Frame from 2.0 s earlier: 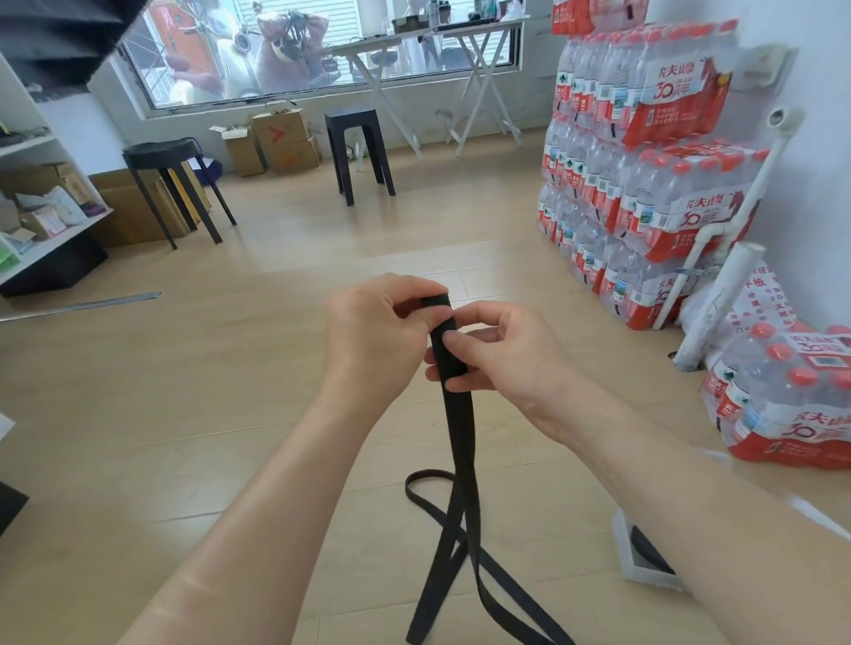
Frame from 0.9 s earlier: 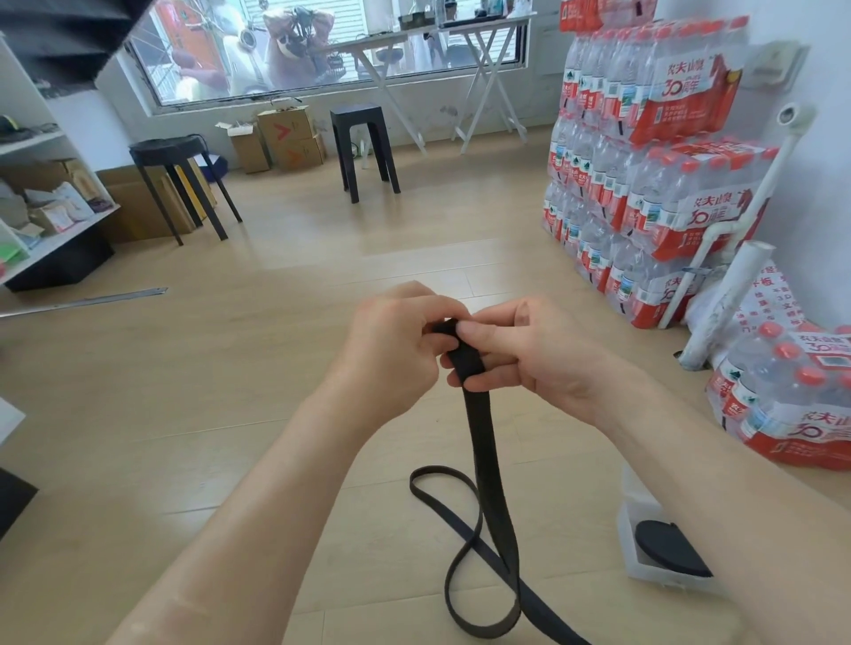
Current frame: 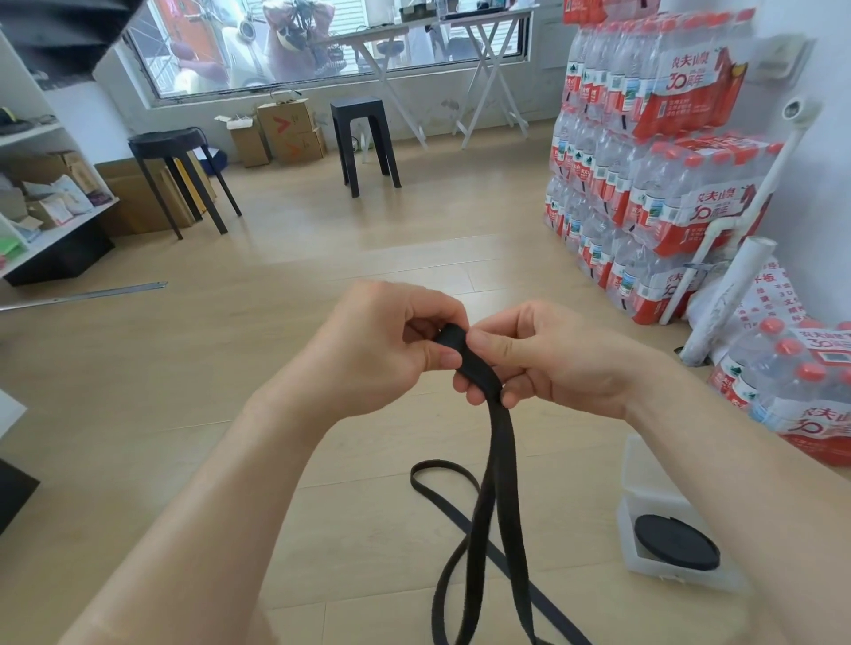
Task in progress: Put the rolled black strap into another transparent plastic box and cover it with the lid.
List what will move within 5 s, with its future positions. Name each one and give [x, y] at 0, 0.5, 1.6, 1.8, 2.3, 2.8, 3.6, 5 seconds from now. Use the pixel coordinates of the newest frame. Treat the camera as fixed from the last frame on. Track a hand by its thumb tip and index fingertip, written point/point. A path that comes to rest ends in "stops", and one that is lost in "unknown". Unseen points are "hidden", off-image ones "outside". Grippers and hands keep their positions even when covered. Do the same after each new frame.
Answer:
long black strap: [487, 382] [471, 364] [454, 374] [457, 376] [471, 329] [495, 373] [451, 311] [477, 324]
left hand: [453, 358]/[463, 343] [469, 348]/[473, 302] [414, 396]/[437, 352] [424, 402]/[421, 327] [472, 350]/[490, 302] [484, 363]/[469, 358] [455, 325]/[463, 301] [485, 357]/[506, 293]
right hand: [464, 341]/[445, 367] [451, 334]/[453, 349] [429, 384]/[395, 348] [429, 394]/[393, 369] [470, 328]/[454, 313] [460, 344]/[457, 374] [452, 318]/[439, 317] [484, 332]/[462, 342]

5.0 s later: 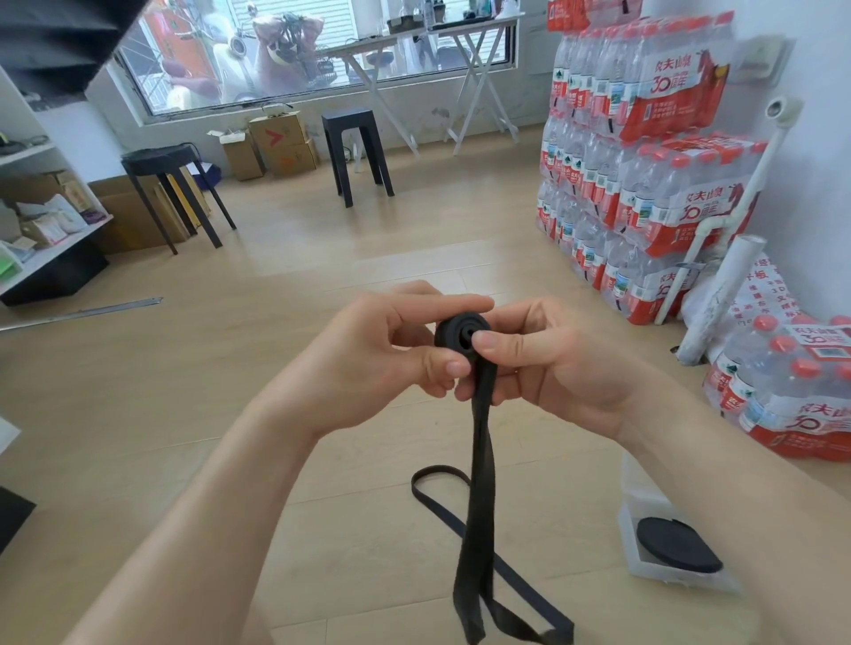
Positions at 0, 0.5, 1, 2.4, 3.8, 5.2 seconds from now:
long black strap: [463, 335] [448, 334] [468, 366] [448, 357] [441, 354] [448, 346]
left hand: [472, 368]/[491, 304] [491, 375]/[475, 306] [475, 404]/[517, 336] [457, 384]/[477, 321] [447, 376]/[479, 342] [449, 374]/[471, 341]
right hand: [470, 344]/[448, 354] [468, 331]/[427, 338] [474, 377]/[458, 373] [454, 364]/[425, 392] [443, 367]/[466, 332] [456, 360]/[456, 383]

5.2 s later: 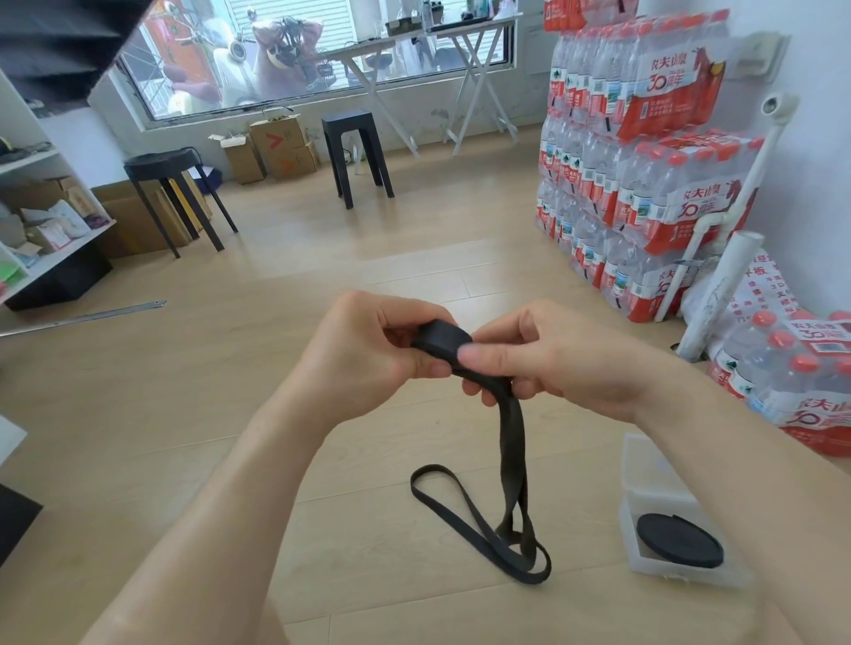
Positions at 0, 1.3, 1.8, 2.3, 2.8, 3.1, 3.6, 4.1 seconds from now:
long black strap: [443, 343] [422, 324] [436, 345] [444, 302] [437, 329] [439, 339] [460, 301] [431, 310]
left hand: [445, 371]/[465, 338] [422, 334]/[430, 300] [439, 365]/[457, 340] [451, 322]/[438, 286] [433, 352]/[449, 310] [433, 361]/[462, 326] [455, 327]/[451, 290] [422, 329]/[420, 287]
right hand: [450, 356]/[451, 380] [439, 365]/[442, 330] [437, 373]/[440, 345] [445, 335]/[449, 312] [457, 377]/[453, 340] [446, 364]/[459, 327] [465, 323]/[475, 306] [445, 364]/[450, 327]

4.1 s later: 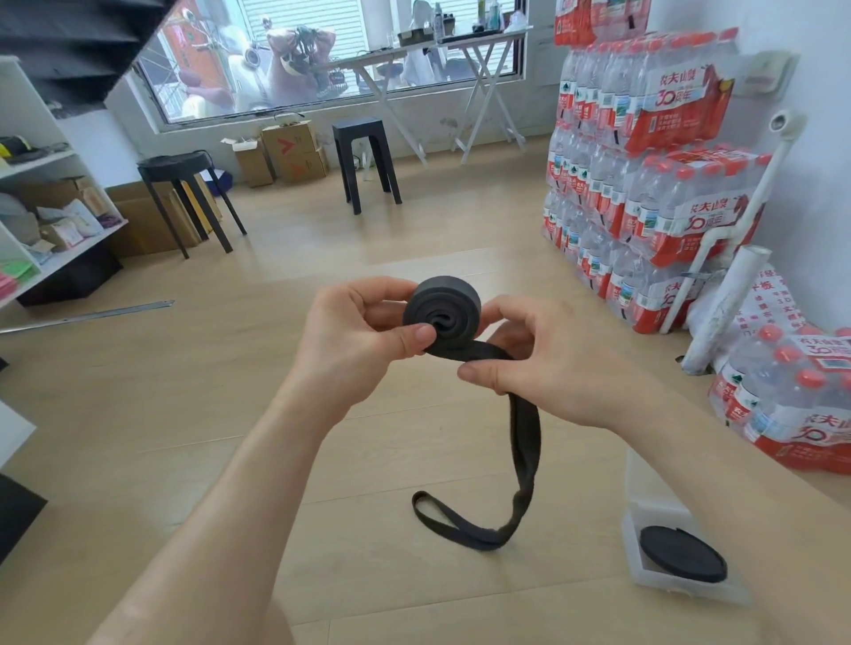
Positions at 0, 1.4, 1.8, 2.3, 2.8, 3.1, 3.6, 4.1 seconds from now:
long black strap: [443, 315] [458, 307] [447, 321] [442, 351] [480, 327] [480, 355] [447, 368] [445, 360]
left hand: [434, 334]/[432, 293] [458, 322]/[450, 291] [441, 336]/[446, 300] [433, 357]/[451, 330] [480, 384]/[501, 317] [483, 362]/[499, 333] [446, 366]/[468, 352] [427, 345]/[442, 327]
right hand: [456, 368]/[461, 333] [455, 379]/[456, 320] [479, 375]/[459, 334] [484, 381]/[436, 311] [487, 354]/[478, 318] [491, 359]/[481, 361] [452, 369]/[457, 386] [456, 377]/[454, 356]

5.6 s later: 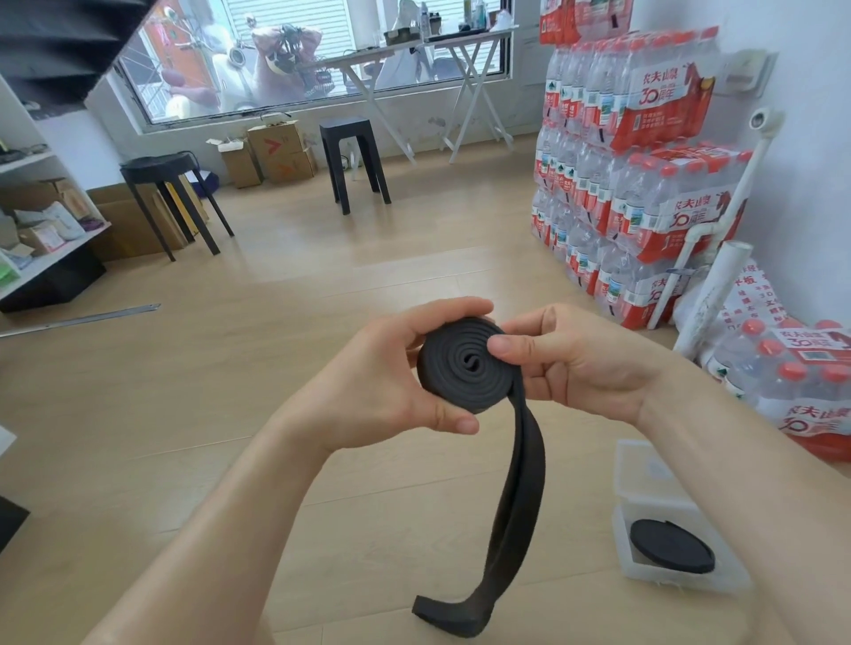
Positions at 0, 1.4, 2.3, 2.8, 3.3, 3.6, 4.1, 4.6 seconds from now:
long black strap: [469, 363] [462, 370] [436, 313] [439, 310] [459, 368] [449, 353] [456, 349] [452, 321]
left hand: [474, 434]/[491, 311] [455, 441]/[498, 318] [468, 377]/[439, 254] [469, 370]/[440, 250] [475, 444]/[488, 313] [482, 404]/[477, 286] [451, 372]/[454, 308] [444, 350]/[439, 309]
right hand: [484, 354]/[465, 359] [481, 377]/[460, 345] [482, 318]/[458, 319] [483, 313]/[461, 315] [476, 365]/[456, 368] [435, 367]/[427, 350] [478, 363]/[424, 331] [495, 299]/[425, 309]

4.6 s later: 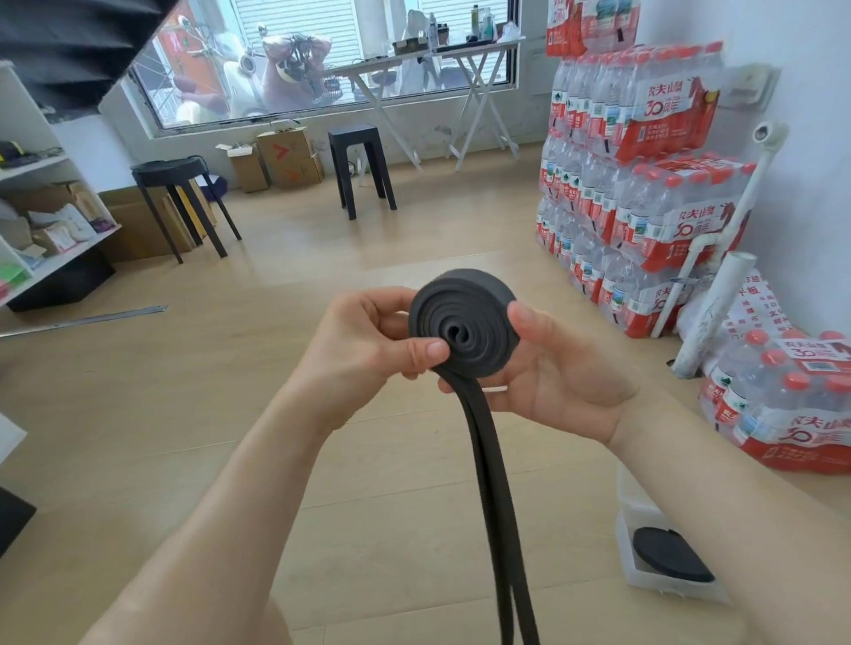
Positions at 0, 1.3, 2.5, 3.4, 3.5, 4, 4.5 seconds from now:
long black strap: [464, 324] [461, 354] [441, 394] [448, 371] [458, 379] [446, 371] [445, 351]
left hand: [456, 353]/[451, 313] [455, 356]/[444, 304] [435, 378]/[444, 372] [428, 354]/[441, 337] [436, 372]/[459, 349] [423, 356]/[439, 349] [410, 333]/[421, 317]
right hand: [508, 304]/[438, 313] [478, 399]/[466, 313] [456, 408]/[461, 385] [468, 376]/[466, 361] [476, 383]/[476, 371] [481, 391]/[479, 367] [474, 373]/[467, 342]

